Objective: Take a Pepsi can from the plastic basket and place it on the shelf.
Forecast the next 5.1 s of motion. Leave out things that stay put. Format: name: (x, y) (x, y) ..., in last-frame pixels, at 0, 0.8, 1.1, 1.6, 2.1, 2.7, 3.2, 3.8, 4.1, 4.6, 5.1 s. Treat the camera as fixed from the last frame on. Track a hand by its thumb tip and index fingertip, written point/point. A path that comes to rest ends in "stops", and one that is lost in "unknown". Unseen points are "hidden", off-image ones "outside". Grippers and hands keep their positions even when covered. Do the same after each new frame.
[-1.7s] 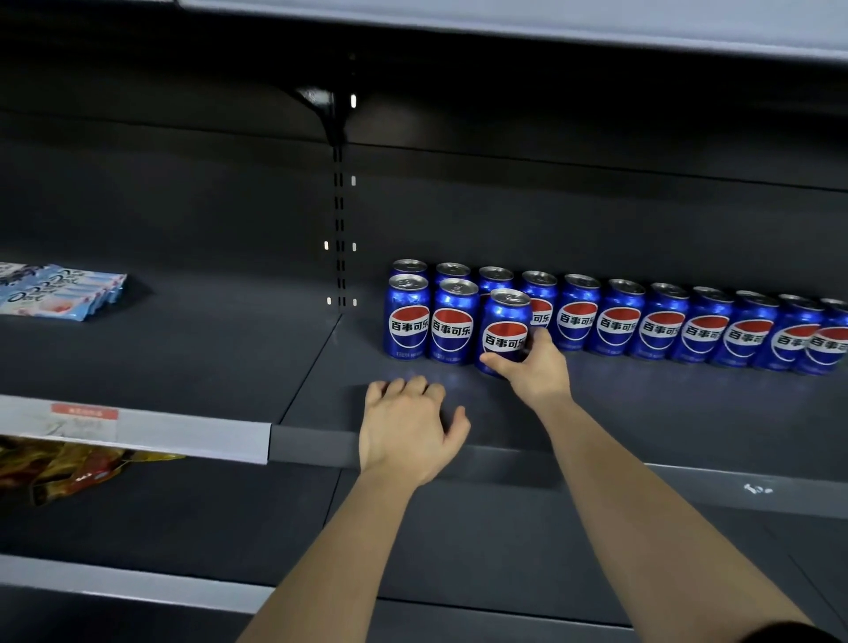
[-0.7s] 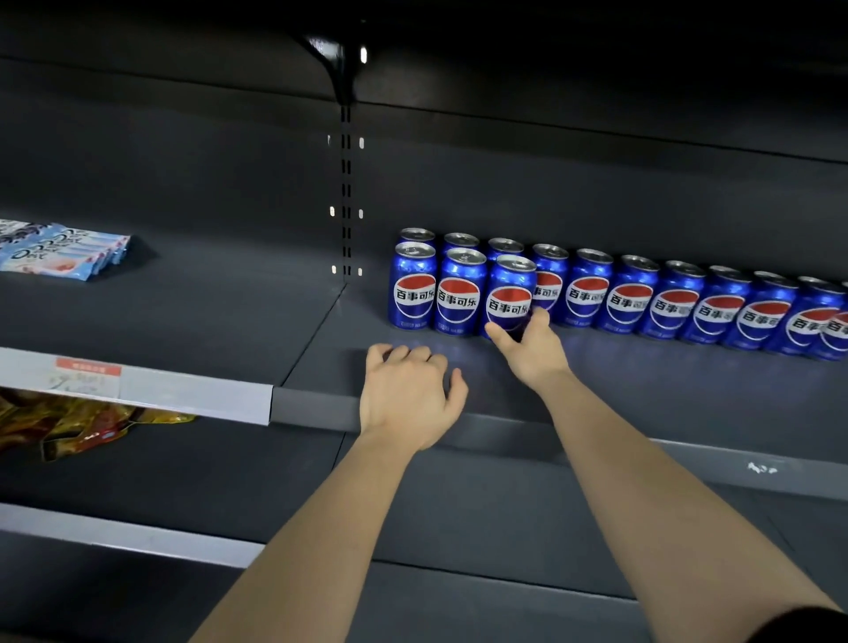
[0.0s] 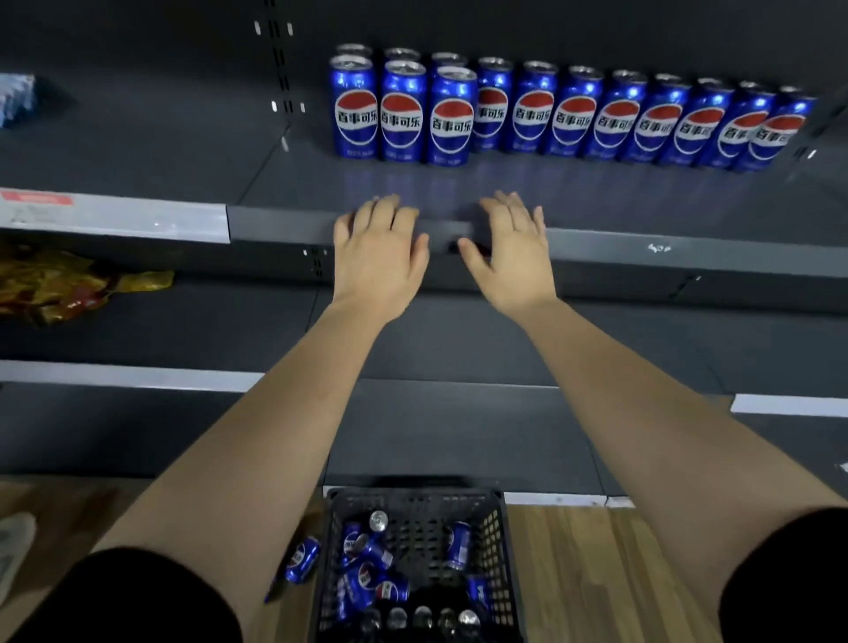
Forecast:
blue Pepsi can: (458, 545) (458, 545) (458, 545) (458, 545) (458, 549) (459, 548) (460, 546) (486, 512) (512, 450) (548, 266) (544, 159)
left hand: (416, 236)/(409, 213) (414, 491)/(406, 462) (406, 531)/(401, 506) (404, 541)/(399, 521) (405, 552)/(400, 533) (403, 556)/(399, 538) (404, 553)/(399, 534) (434, 517)/(426, 491) (455, 443)/(446, 413) (471, 273)/(464, 240) (465, 189)/(455, 162)
right hand: (467, 240)/(483, 204) (479, 497)/(488, 472) (464, 536)/(472, 521) (451, 547)/(462, 533) (449, 548)/(474, 538) (449, 550)/(469, 546) (452, 548)/(471, 543) (474, 521)/(500, 507) (503, 470)/(527, 438) (536, 293)/(563, 249) (525, 184)/(566, 138)

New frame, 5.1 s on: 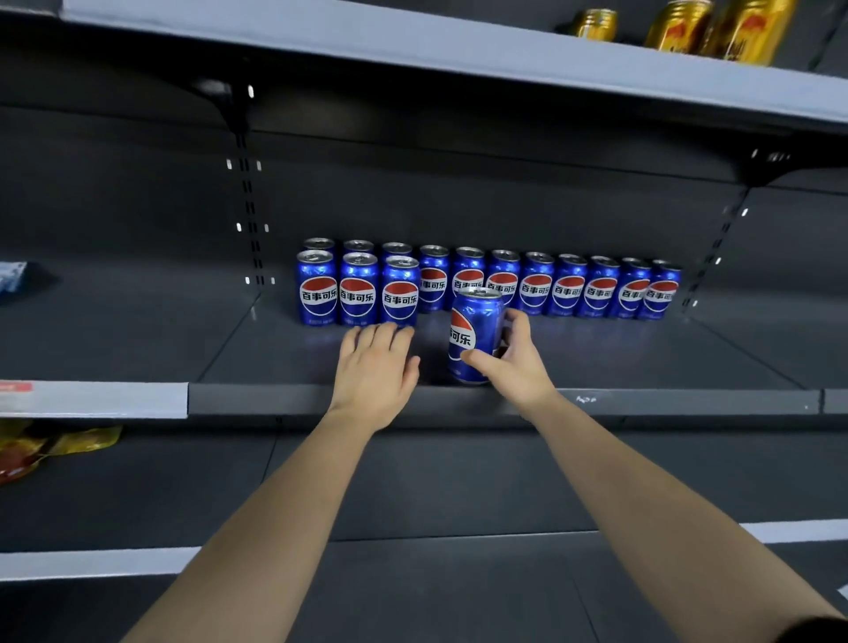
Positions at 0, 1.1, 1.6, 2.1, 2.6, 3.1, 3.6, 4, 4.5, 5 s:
blue Pepsi can: (474, 335) (463, 326) (446, 309) (440, 295) stops
left hand: (411, 359)/(402, 334) (405, 356)/(400, 339) (407, 356)/(397, 339) (406, 356)/(396, 341) (405, 357)/(395, 341) (410, 352)/(388, 334) (396, 426)/(385, 388) (390, 546)/(379, 502) outside outside
right hand: (461, 355)/(491, 317) (445, 350)/(480, 322) (429, 338)/(458, 318) (425, 323)/(458, 308) (427, 322)/(456, 311) (433, 331)/(467, 309) (468, 395)/(478, 373) (468, 527)/(478, 491) outside outside

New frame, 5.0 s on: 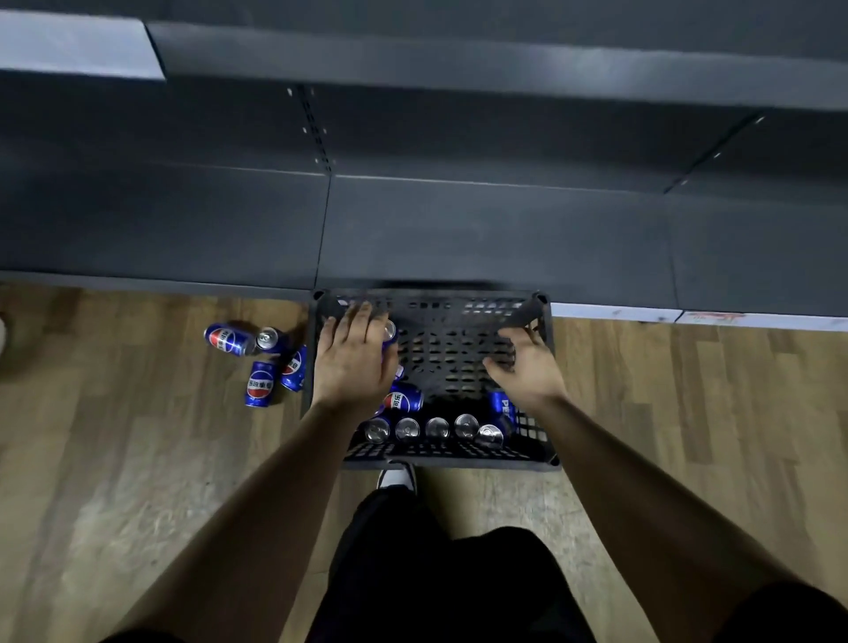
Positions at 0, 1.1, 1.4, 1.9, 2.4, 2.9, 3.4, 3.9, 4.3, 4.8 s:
blue Pepsi can: (383, 362) (383, 362) (386, 367) (385, 365) (394, 365) (412, 354) (426, 242) hidden hidden hidden
left hand: (392, 344)/(378, 316) (379, 369)/(370, 350) (381, 369)/(371, 348) (384, 368)/(375, 347) (377, 365)/(365, 346) (380, 352)/(368, 329) (366, 245)/(344, 205) unknown
right hand: (486, 360)/(500, 334) (402, 379)/(409, 351) (388, 385)/(396, 356) (385, 376)/(392, 352) (396, 384)/(405, 358) (410, 374)/(421, 346) (418, 288)/(440, 241) outside unknown

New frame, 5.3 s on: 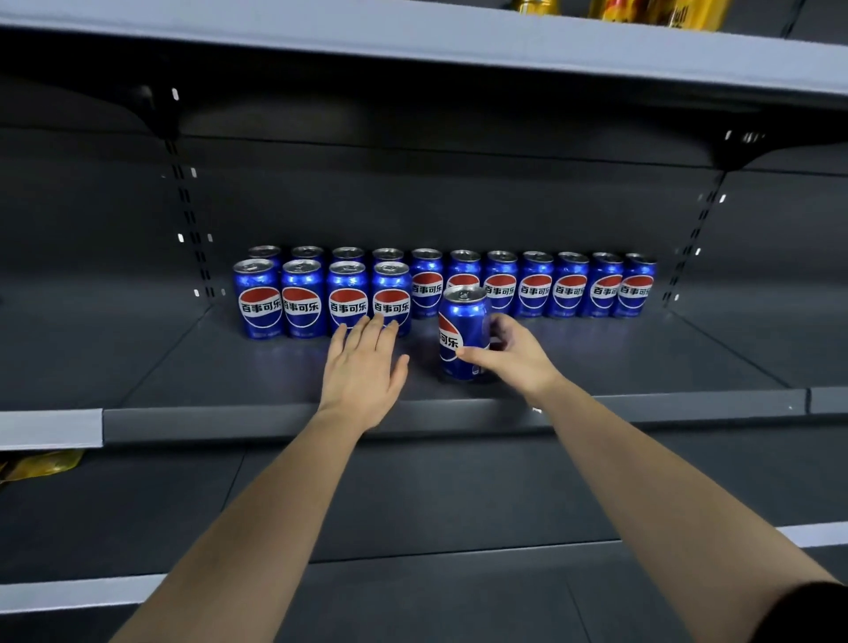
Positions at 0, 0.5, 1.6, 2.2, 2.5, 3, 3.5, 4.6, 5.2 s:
blue Pepsi can: (464, 334) (459, 335) (454, 324) (433, 301) stops
left hand: (402, 355)/(391, 321) (406, 358)/(391, 332) (408, 364)/(391, 336) (404, 358)/(388, 336) (403, 359)/(387, 337) (403, 357)/(388, 337) (340, 406)/(332, 364) outside outside
right hand: (456, 353)/(469, 327) (439, 367)/(459, 326) (438, 352)/(470, 324) (421, 333)/(454, 313) (421, 328)/(453, 313) (420, 332)/(456, 314) (407, 364)/(430, 333) outside outside

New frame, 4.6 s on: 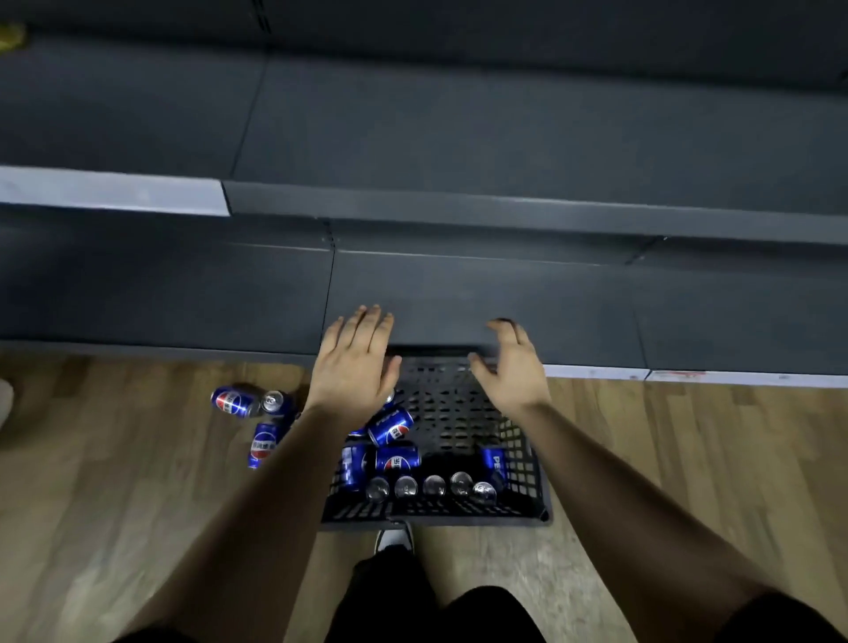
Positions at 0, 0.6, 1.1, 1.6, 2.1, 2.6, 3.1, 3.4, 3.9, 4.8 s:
blue Pepsi can: hidden (385, 400) (385, 400) (386, 400) (385, 401) (400, 401) (433, 403) (481, 371) (827, 110) hidden
left hand: (396, 355)/(383, 318) (382, 425)/(371, 406) (380, 436)/(372, 420) (384, 432)/(377, 415) (380, 427)/(372, 411) (378, 428)/(367, 410) (396, 426)/(383, 404) (425, 394)/(408, 365) (643, 117)/(575, 107) unknown
right hand: (475, 354)/(489, 324) (420, 412)/(430, 390) (397, 419)/(407, 395) (380, 414)/(394, 385) (377, 411)/(390, 388) (390, 412)/(403, 387) (421, 413)/(440, 381) (461, 387)/(488, 341) (727, 149)/(793, 69) unknown

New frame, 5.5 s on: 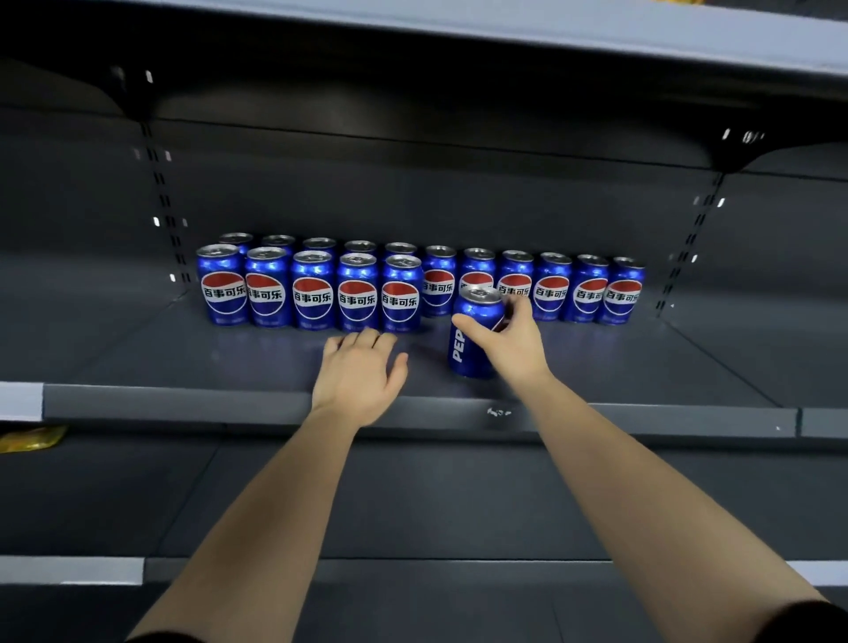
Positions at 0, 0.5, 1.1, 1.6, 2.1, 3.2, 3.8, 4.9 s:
blue Pepsi can: (476, 331) (465, 329) (459, 322) (453, 306) (444, 298) (433, 301) (433, 301) hidden
left hand: (400, 353)/(391, 343) (401, 360)/(388, 343) (402, 359)/(389, 343) (399, 357)/(389, 343) (397, 355)/(388, 337) (295, 404)/(296, 363) (260, 543)/(268, 498) outside
right hand: (456, 319)/(493, 301) (450, 361)/(478, 323) (447, 354)/(475, 315) (442, 333)/(473, 305) (431, 327)/(463, 300) (390, 357)/(432, 339) (359, 519)/(391, 487) outside

